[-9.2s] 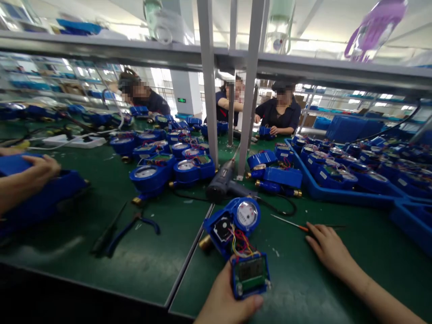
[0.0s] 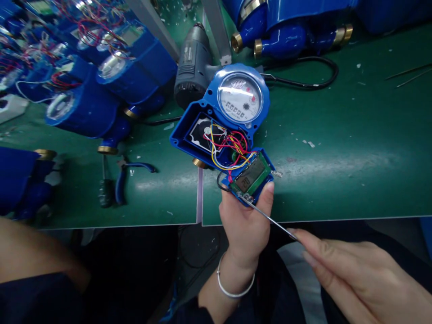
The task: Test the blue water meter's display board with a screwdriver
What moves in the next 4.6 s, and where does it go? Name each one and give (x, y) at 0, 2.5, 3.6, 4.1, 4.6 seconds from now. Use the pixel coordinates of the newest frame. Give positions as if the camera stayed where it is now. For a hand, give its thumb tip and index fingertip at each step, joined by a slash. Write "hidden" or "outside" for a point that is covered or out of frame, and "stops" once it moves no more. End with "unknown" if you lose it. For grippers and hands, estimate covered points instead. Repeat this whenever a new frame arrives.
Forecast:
thin screwdriver with orange handle: (292, 235) hidden hidden hidden (289, 251)
left hand: (273, 185)/(252, 170) (276, 189)/(256, 175) (272, 189)/(250, 177) (268, 185)/(244, 174) (267, 183)/(246, 175)

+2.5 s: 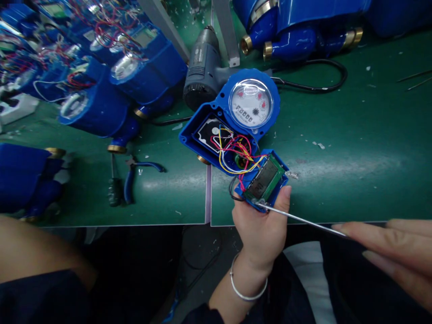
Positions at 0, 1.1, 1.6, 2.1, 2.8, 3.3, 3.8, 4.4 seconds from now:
green LCD display board in blue holder: (263, 181) (264, 183) (256, 178) (254, 175) stops
thin screwdriver with orange handle: hidden hidden hidden (303, 251) (297, 236) (295, 234) stops
left hand: (287, 188)/(267, 174) (283, 189)/(262, 177) (278, 185)/(255, 173) (278, 182)/(257, 174) (279, 182)/(258, 171) (281, 184)/(258, 171) stops

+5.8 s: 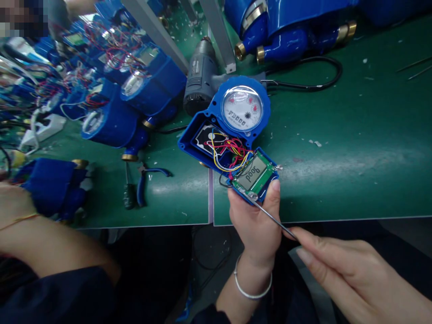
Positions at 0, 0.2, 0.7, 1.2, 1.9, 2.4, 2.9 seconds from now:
green LCD display board in blue holder: (254, 176) (254, 177) (252, 179) (252, 181) (284, 170) (293, 140) (293, 140)
thin screwdriver with orange handle: (292, 234) (295, 236) (302, 249) (347, 191) (313, 132) (305, 95) (303, 99)
left hand: (277, 183)/(256, 174) (276, 183)/(253, 173) (277, 183)/(247, 175) (279, 192)/(255, 175) (285, 196)/(283, 174) (206, 174)/(155, 147) (238, 173)/(180, 142)
right hand: (304, 262)/(276, 241) (310, 262)/(278, 239) (320, 279)/(285, 253) (340, 230)/(333, 188) (307, 143)/(296, 135) (297, 106)/(288, 102) (297, 109)/(288, 108)

